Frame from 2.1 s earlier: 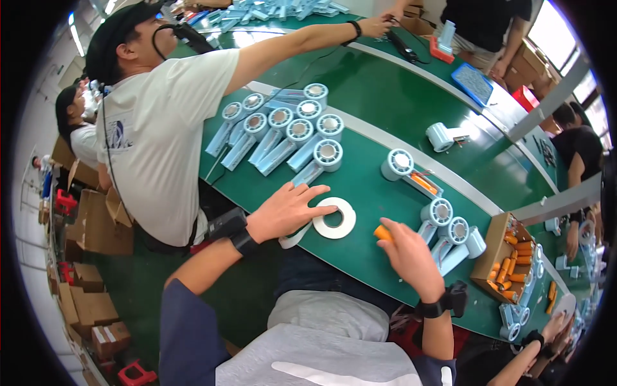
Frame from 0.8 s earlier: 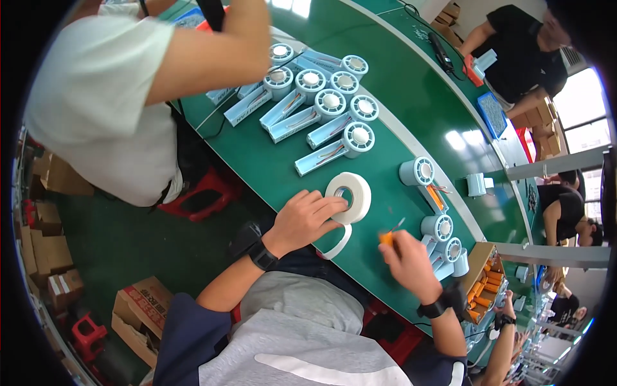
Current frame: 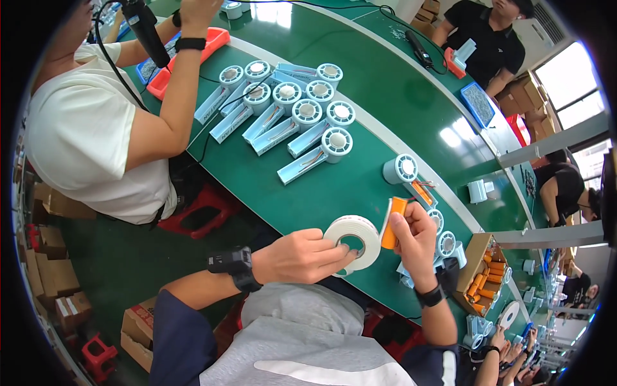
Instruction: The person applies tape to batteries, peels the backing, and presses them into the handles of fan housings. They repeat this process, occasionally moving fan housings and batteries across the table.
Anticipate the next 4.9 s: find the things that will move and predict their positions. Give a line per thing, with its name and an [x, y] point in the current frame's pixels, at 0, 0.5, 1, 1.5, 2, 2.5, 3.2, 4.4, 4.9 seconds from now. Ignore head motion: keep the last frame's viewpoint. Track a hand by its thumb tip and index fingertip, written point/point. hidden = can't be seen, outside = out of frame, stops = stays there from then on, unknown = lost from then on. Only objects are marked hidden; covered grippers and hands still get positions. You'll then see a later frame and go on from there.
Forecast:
white tape roll: [352, 242] [343, 293] [377, 216] [377, 216] [377, 216] [377, 216] [377, 216] [377, 216] [368, 215]
orange battery: [393, 223] [462, 216] [450, 288] [427, 285] [418, 286] [416, 279] [414, 271] hidden hidden
orange battery: hidden hidden hidden hidden hidden hidden hidden [480, 271] [398, 270]
light blue fan housing: [434, 224] [434, 224] [434, 224] [415, 270] [414, 269] [407, 271] [413, 258] [420, 109] [482, 162]
left hand: [334, 262]/[349, 253] [319, 288]/[335, 289] [405, 239]/[410, 238] [397, 260]/[397, 256] [418, 261]/[418, 252] [421, 260]/[420, 252] [391, 253]/[416, 250] [415, 139]/[417, 119] [347, 229]/[367, 220]
right hand: [387, 220]/[394, 228] [470, 223]/[457, 219] [461, 290]/[455, 280] [432, 285]/[433, 279] [413, 286]/[426, 280] [402, 283]/[409, 263] [475, 280]/[479, 277] [477, 279]/[480, 278] [400, 271]/[411, 252]

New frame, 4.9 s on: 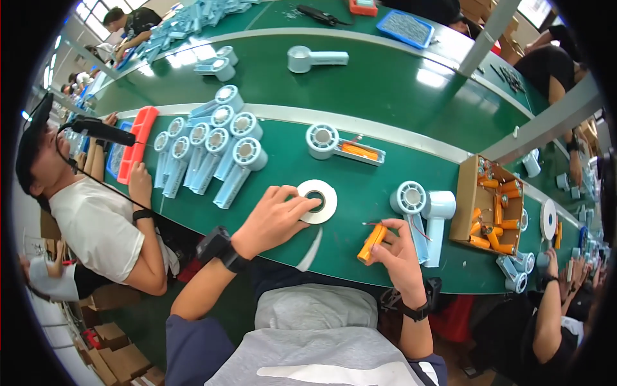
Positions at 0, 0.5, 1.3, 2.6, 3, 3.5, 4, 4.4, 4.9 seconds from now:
white tape roll: [315, 202] [298, 199] [299, 236] [314, 200] stops
orange battery: [372, 243] [367, 239] [340, 220] [454, 270] [438, 259] [435, 258] [420, 240] [451, 233] [449, 252]
light blue fan housing: [412, 212] [412, 212] [412, 212] [415, 224] [401, 240] [404, 242] [403, 241] [414, 229] [403, 237]
left hand: [303, 223]/[314, 207] [303, 225]/[303, 206] [298, 257]/[304, 243] [399, 230]/[403, 218] [388, 244]/[385, 235] [404, 233]/[398, 227] [410, 226]/[404, 224] [410, 223]/[400, 223] [413, 250]/[428, 230]
right hand: [372, 245]/[382, 218] [374, 244]/[382, 235] [340, 207]/[347, 213] [467, 268]/[459, 266] [442, 258]/[451, 252] [424, 260]/[439, 247] [420, 252]/[416, 237] [444, 241]/[454, 230] [466, 245]/[452, 243]

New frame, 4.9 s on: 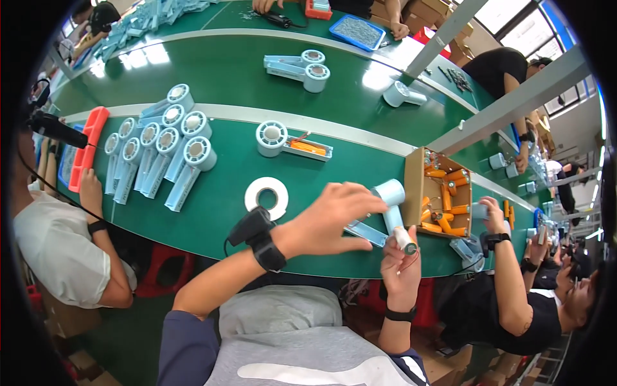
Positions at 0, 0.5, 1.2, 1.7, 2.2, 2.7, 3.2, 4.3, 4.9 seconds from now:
orange battery: [405, 240] [369, 242] [405, 239] [388, 241] [390, 240] [386, 243] hidden [372, 239] [366, 237]
left hand: [370, 240]/[383, 219] [369, 258]/[380, 210] [365, 238]/[371, 198] [357, 242]/[354, 231] [365, 235]/[359, 227] [367, 226]/[359, 222] [366, 222]/[357, 220] [361, 220]/[355, 215] [340, 244]/[356, 223]
right hand: [421, 232]/[407, 231] [381, 245]/[383, 228] [417, 237]/[416, 227] [397, 244]/[401, 239] [390, 248]/[397, 244] [389, 246]/[391, 243] [374, 240]/[372, 234] [372, 232]/[367, 227] [356, 237]/[359, 228]

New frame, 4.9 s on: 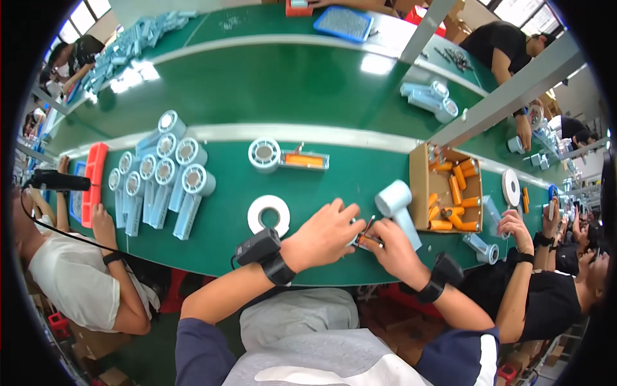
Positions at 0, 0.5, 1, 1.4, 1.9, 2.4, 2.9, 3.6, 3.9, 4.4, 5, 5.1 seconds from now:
white tape roll: [269, 216] [269, 216] [260, 221] [278, 235] [278, 230] [289, 243] [293, 266] [288, 277] [300, 281] [273, 232] stops
orange battery: [371, 240] [299, 104] hidden hidden hidden hidden hidden hidden hidden hidden hidden hidden
orange battery: hidden [447, 179] [342, 222] [276, 223] [355, 217] [334, 239] [313, 247] [305, 231] [275, 137] [423, 259] [380, 249] [379, 253]
light blue fan housing: [360, 238] [293, 105] [426, 118] stops
light blue fan housing: [398, 209] [398, 209] [398, 209] [398, 209] [398, 209] [398, 209] [398, 209] [398, 209] [398, 209] [398, 209] [333, 260] [337, 256]
left hand: [345, 251]/[358, 229] [281, 124]/[277, 104] [280, 251]/[271, 257] [212, 289]/[206, 292] [257, 243]/[268, 228] [268, 256]/[278, 248] [268, 270]/[281, 268] [264, 282]/[275, 278] [273, 279]/[280, 263] [368, 228]/[398, 206] [325, 275]/[331, 261] [330, 272]/[332, 262]
right hand: [361, 241]/[364, 232] [448, 188]/[455, 181] [351, 229]/[356, 220] [285, 231]/[280, 219] [357, 221]/[352, 201] [327, 231]/[324, 224] [301, 244]/[296, 236] [298, 209]/[297, 200] [280, 122]/[278, 121] [438, 249]/[435, 240] [396, 243]/[392, 231] [396, 244]/[391, 232]

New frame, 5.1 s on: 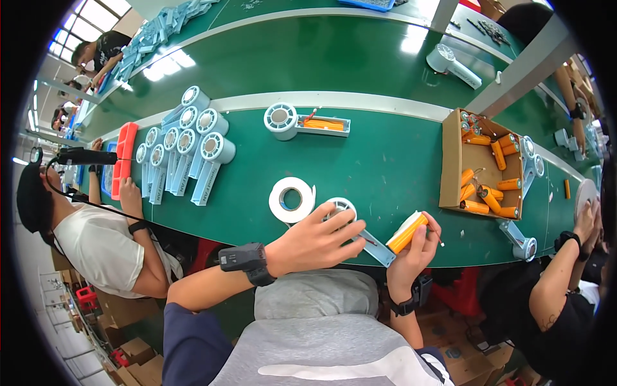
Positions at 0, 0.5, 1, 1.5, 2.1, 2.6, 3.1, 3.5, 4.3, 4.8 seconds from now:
orange battery: [407, 233] [425, 232] [407, 232] [376, 224] [379, 223] [394, 233] [381, 220] [275, 46] hidden hidden
orange battery: hidden hidden hidden hidden hidden hidden hidden hidden [482, 192] [487, 180]
light blue fan housing: [357, 231] [362, 229] [363, 230] [355, 226] [353, 226] [376, 230] [358, 223] [285, 74] [333, 37] [333, 37]
light blue fan housing with battery: [301, 124] [301, 124] [301, 124] [301, 124] [301, 124] [301, 124] [301, 124] [356, 77] [436, 71] [436, 71]
left hand: [349, 248]/[352, 238] [359, 239]/[350, 229] [368, 229]/[359, 225] [363, 221]/[356, 217] [365, 224]/[360, 218] [374, 236]/[372, 226] [360, 236]/[354, 219] [286, 67]/[277, 70] [310, 192]/[301, 188] [291, 220]/[282, 219]
right hand: [425, 224]/[422, 210] [438, 239]/[447, 222] [414, 240]/[422, 228] [381, 233]/[368, 226] [385, 225]/[379, 216] [392, 237]/[388, 225] [373, 193]/[372, 172] [374, 96]/[380, 86] [478, 201]/[479, 184] [481, 194]/[489, 174]

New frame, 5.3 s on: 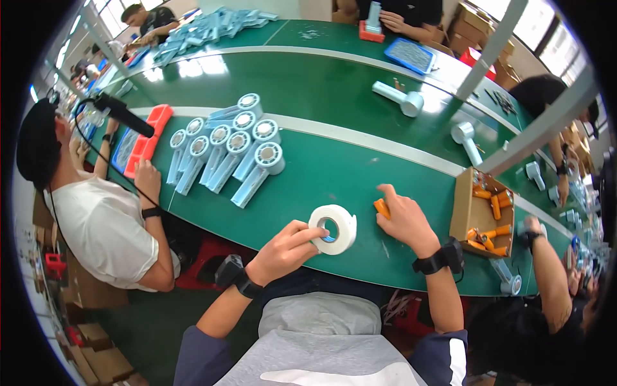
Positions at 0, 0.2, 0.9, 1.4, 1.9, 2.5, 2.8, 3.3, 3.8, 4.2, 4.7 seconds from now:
white tape roll: [332, 230] [329, 230] [326, 234] [318, 229] [337, 287] [374, 203] stops
orange battery: [383, 208] [380, 224] [355, 226] [350, 221] [428, 168] [400, 232] [408, 238] [394, 249] [372, 224] [372, 225] [355, 228]
light blue fan housing: [260, 171] [260, 171] [260, 171] [260, 171] [260, 171] [255, 176] [286, 173] [288, 177] [327, 227] [331, 223] [335, 227]
left hand: [314, 250]/[311, 250] [306, 247]/[306, 248] [308, 255]/[299, 257] [317, 253]/[310, 246] [319, 276]/[330, 273] [241, 222]/[254, 203] [303, 222]/[313, 197] [284, 194]/[285, 183] [318, 231]/[312, 226] [327, 231]/[318, 226] [329, 221]/[320, 219]
right hand: [383, 215]/[384, 202] [377, 223]/[376, 206] [351, 220]/[354, 207] [350, 214]/[355, 206] [426, 168]/[429, 167] [410, 228]/[414, 220] [415, 231]/[420, 223] [398, 244]/[405, 231] [372, 230]/[384, 214] [373, 232]/[384, 217] [359, 230]/[356, 214]

